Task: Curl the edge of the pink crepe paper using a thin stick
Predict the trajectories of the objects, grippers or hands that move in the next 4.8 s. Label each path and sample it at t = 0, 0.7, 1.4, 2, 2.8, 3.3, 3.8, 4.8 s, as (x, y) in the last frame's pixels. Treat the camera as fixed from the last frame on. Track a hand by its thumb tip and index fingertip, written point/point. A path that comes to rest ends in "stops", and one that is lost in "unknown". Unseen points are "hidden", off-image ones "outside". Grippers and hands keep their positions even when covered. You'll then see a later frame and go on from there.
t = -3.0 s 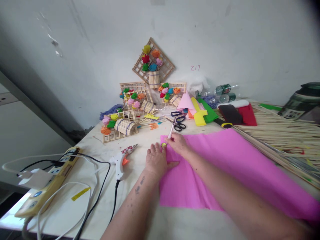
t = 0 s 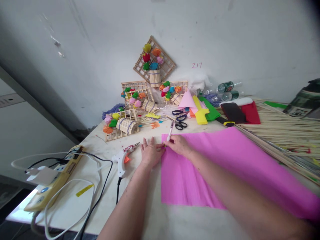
white pen: (170, 131) (171, 131) (169, 132) (170, 131) (175, 150) (181, 139) (186, 142) (186, 152)
left hand: (165, 149)/(163, 145) (165, 150)/(162, 144) (165, 149)/(161, 144) (165, 149)/(161, 143) (165, 149)/(161, 141) (165, 148)/(162, 140) (179, 157)/(173, 146) (178, 157)/(172, 145)
right hand: (164, 141)/(166, 143) (163, 142)/(164, 143) (162, 143)/(164, 144) (163, 142)/(165, 143) (168, 145)/(162, 145) (171, 134)/(167, 132) (176, 135)/(172, 134) (175, 145)/(170, 144)

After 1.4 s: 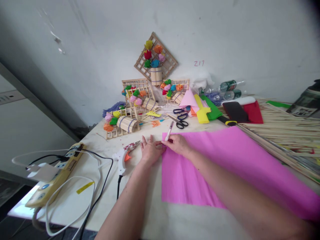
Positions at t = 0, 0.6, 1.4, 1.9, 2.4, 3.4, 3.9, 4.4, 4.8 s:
white pen: (170, 131) (171, 130) (176, 149) (182, 138) (187, 140) (186, 151) (186, 147) stops
small round yellow disc: hidden hidden (165, 143) hidden hidden hidden (173, 143) stops
left hand: (166, 148)/(161, 143) (166, 148)/(162, 141) (165, 148)/(162, 140) (165, 147)/(162, 138) (179, 155)/(174, 145) stops
right hand: (163, 142)/(165, 143) (163, 140)/(165, 141) (168, 143)/(162, 143) (172, 132)/(168, 131) (177, 134)/(173, 133) (176, 143)/(171, 143) (180, 142)/(174, 139) stops

